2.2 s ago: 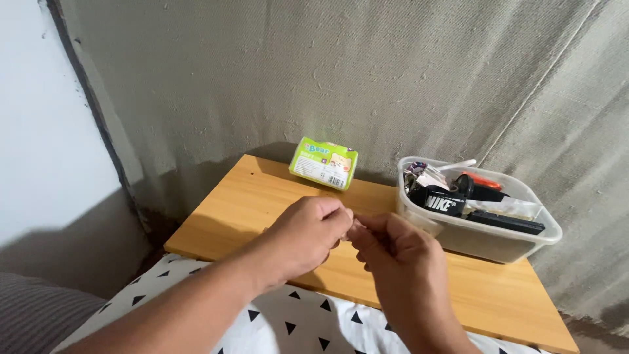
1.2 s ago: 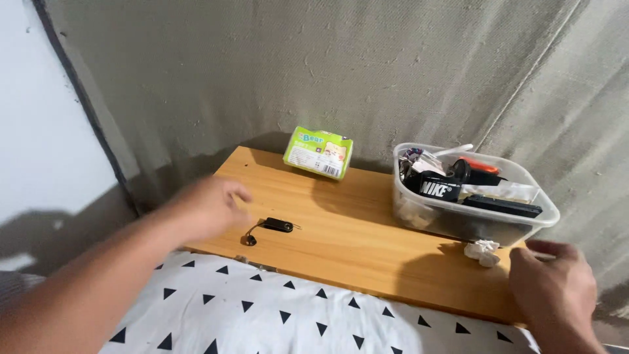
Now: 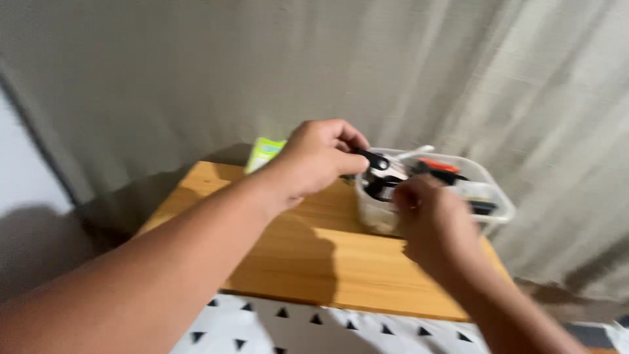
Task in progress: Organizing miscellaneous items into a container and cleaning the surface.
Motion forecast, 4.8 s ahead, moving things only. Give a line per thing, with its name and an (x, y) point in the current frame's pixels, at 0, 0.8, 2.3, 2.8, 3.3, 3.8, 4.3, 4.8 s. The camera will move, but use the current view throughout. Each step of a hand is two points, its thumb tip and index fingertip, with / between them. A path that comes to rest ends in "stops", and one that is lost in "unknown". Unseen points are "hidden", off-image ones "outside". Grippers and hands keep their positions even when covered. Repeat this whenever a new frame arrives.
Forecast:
green tissue pack: (263, 154) (304, 169) (277, 226) (302, 244) (273, 233) (263, 234) (235, 228) (285, 249)
white tissue sheet: hidden hidden (339, 224) (339, 227) (367, 208) (407, 208) (361, 263) (345, 316)
white tissue sheet: hidden hidden hidden hidden hidden (282, 193) (256, 189) (404, 236)
left hand: (365, 163)/(367, 150) (309, 203)/(311, 156) (310, 214)/(317, 209) (335, 221)/(341, 228) (292, 197)/(309, 207) (269, 193)/(291, 207) (244, 181)/(268, 197) (294, 222)/(278, 220)
right hand: (400, 197)/(397, 197) (419, 191)/(420, 185) (359, 206)/(357, 219) (361, 213)/(347, 223) (442, 211)/(417, 197) (477, 186)/(471, 199) (360, 285)/(355, 263) (325, 240)/(335, 240)

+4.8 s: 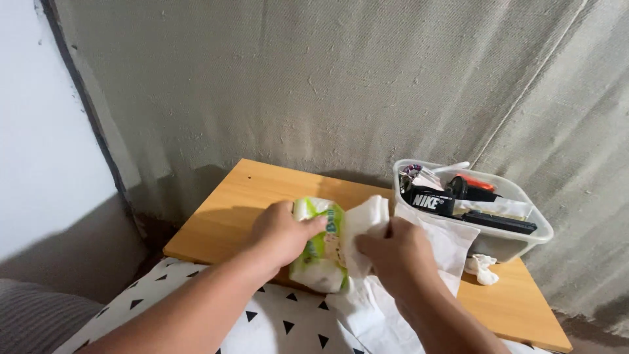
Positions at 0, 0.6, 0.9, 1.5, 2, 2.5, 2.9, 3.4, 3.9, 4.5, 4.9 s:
green tissue pack: (319, 246) (322, 256) (302, 264) (328, 240) (331, 214) (362, 190) (346, 186) stops
crumpled white tissue: (482, 268) (482, 268) (482, 268) (482, 268) (482, 268) (482, 268) (482, 268) (482, 268) (482, 268) (468, 277) (293, 218)
white tissue sheet: (374, 317) (374, 317) (374, 317) (374, 317) (374, 317) (374, 317) (357, 286) (346, 268) (393, 278) (619, 300) (426, 269)
white tissue sheet: (432, 246) (434, 252) (416, 253) (407, 248) (392, 231) (384, 242) (376, 225) hidden hidden hidden hidden
left hand: (324, 221)/(307, 218) (308, 249)/(295, 245) (314, 235)/(310, 242) (332, 253)/(322, 245) (323, 220)/(320, 216) (356, 201)/(352, 187) (338, 289)/(342, 274) (325, 240)/(300, 242) (393, 224)/(391, 225) (456, 276)/(461, 276) (294, 204)/(294, 211)
right hand: (355, 242)/(363, 243) (348, 228)/(359, 229) (322, 248)/(324, 239) (329, 257)/(328, 236) (411, 243)/(442, 225) (399, 267)/(402, 261) (404, 252)/(410, 240) (344, 308)/(343, 295) (379, 314)/(362, 273) outside (408, 307)/(420, 266)

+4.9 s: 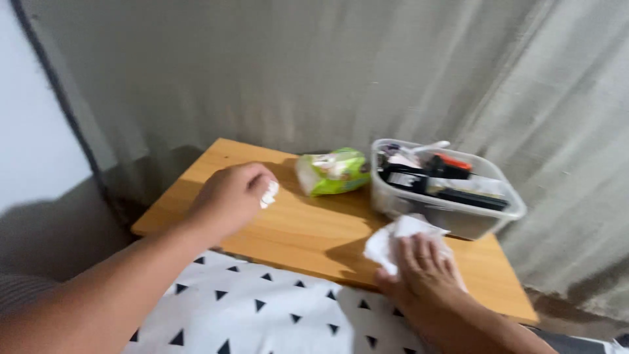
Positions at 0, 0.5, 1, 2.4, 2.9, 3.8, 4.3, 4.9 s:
green tissue pack: (333, 171) (333, 171) (333, 171) (333, 171) (333, 171) (284, 177) (195, 174) (165, 133)
crumpled white tissue: (268, 194) (177, 171) (157, 169) (178, 159) (129, 148) (269, 150) hidden hidden
white tissue sheet: (405, 246) (209, 178) (175, 126) (217, 189) (132, 184) (335, 159) (287, 156) (138, 207)
left hand: (271, 182)/(273, 188) (165, 155)/(174, 167) (135, 157)/(148, 165) (166, 139)/(170, 142) (107, 123)/(131, 132) (283, 165)/(266, 161) (187, 177)/(172, 175) (155, 131)/(137, 137)
right hand: (386, 281)/(400, 244) (237, 214)/(246, 187) (188, 158)/(202, 139) (224, 212)/(233, 180) (142, 216)/(128, 199) (362, 182)/(353, 164) (293, 188)/(307, 170) (172, 245)/(161, 208)

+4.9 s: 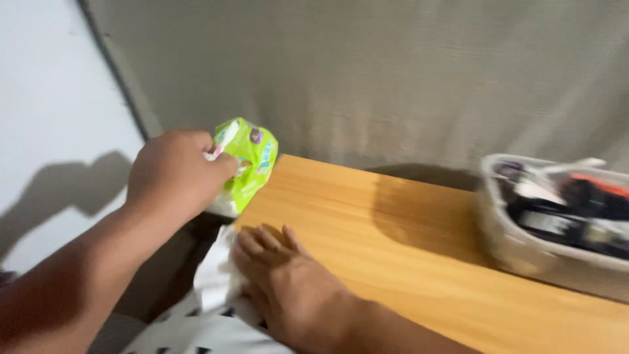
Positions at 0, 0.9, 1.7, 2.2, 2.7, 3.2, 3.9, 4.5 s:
green tissue pack: (243, 164) (310, 250) stops
clear plastic container of items: (560, 221) (574, 224) (362, 171) (440, 198) stops
crumpled white tissue: hidden (471, 205) (285, 152) (337, 200) (430, 285) (427, 280) (436, 286) (431, 283)
white tissue sheet: (221, 270) (628, 335) outside (450, 275) (548, 240) outside (504, 329) outside
left hand: (231, 161)/(213, 167) (528, 186)/(491, 197) (321, 143)/(312, 150) (459, 271)/(448, 265) (435, 295)/(431, 284) (427, 287)/(431, 273) (433, 297)/(441, 278) (427, 292)/(435, 274)
right hand: (251, 297)/(237, 248) outside outside/(625, 310) (450, 316)/(451, 264) (540, 266)/(548, 231) (605, 253)/(623, 229) outside/(505, 305) (592, 306)/outside

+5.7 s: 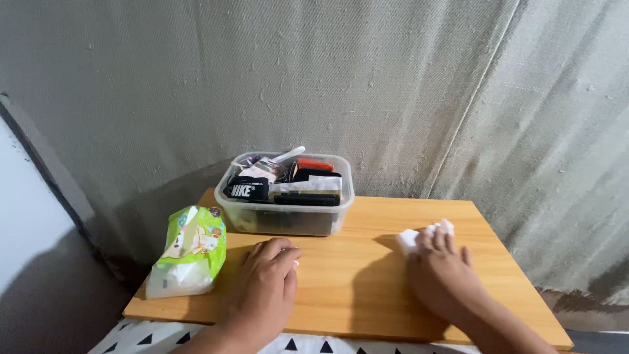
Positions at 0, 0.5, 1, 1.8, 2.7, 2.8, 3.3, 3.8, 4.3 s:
green tissue pack: (188, 252) (188, 252) (188, 252) (188, 252) (204, 251) (191, 254) (93, 216) (198, 230) (226, 271)
white tissue sheet: (425, 238) (396, 283) (419, 238) (349, 243) (323, 268) (289, 275) (16, 341) (253, 284) (501, 254)
left hand: (293, 268)/(298, 254) (293, 275)/(299, 252) (290, 265)/(287, 256) (293, 260)/(283, 266) (216, 246)/(173, 223) (177, 241)/(161, 233) (60, 196)/(48, 192) (173, 208)/(163, 199) (203, 248)/(182, 250)
right hand: (417, 264)/(427, 233) (411, 304)/(400, 283) (414, 256)/(423, 230) (347, 274)/(348, 246) (312, 295)/(329, 250) (280, 302)/(296, 254) (70, 342)/(69, 328) (286, 285)/(277, 268) (481, 279)/(466, 259)

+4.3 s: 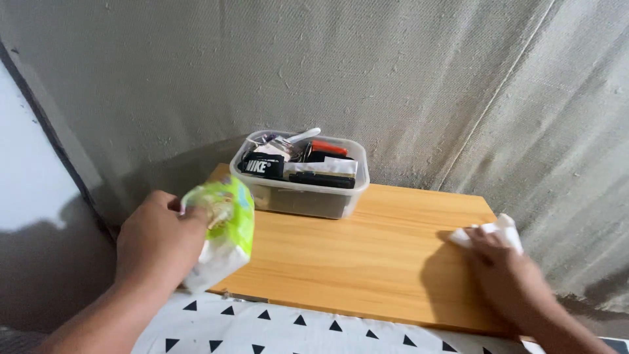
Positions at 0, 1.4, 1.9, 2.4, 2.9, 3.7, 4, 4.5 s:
green tissue pack: (220, 231) (180, 228) (180, 228) (180, 228) (180, 228) (180, 228) (200, 226) (178, 233)
clear plastic container of items: (300, 174) (239, 173) (253, 170) stops
crumpled white tissue: hidden hidden hidden hidden hidden (265, 208) (204, 209) (122, 210)
white tissue sheet: (489, 234) (405, 231) (405, 231) (387, 255) (395, 245) (302, 251) (292, 257) (311, 261)
white plastic stick: (304, 135) (304, 135) (304, 135) (269, 131) (281, 138) (264, 141) stops
left hand: (199, 208)/(180, 209) (199, 132)/(187, 131) (238, 151)/(221, 135) (267, 136)/(267, 128) (279, 135)/(280, 133) (288, 204)/(283, 197) (173, 217)/(129, 241) (152, 206)/(152, 187)
right hand: (469, 259)/(456, 241) (304, 180)/(310, 170) (316, 193)/(321, 189) (387, 222)/(394, 209) (406, 234)/(406, 220) (311, 273)/(300, 238) (306, 269)/(298, 239) (171, 262)/(195, 214)

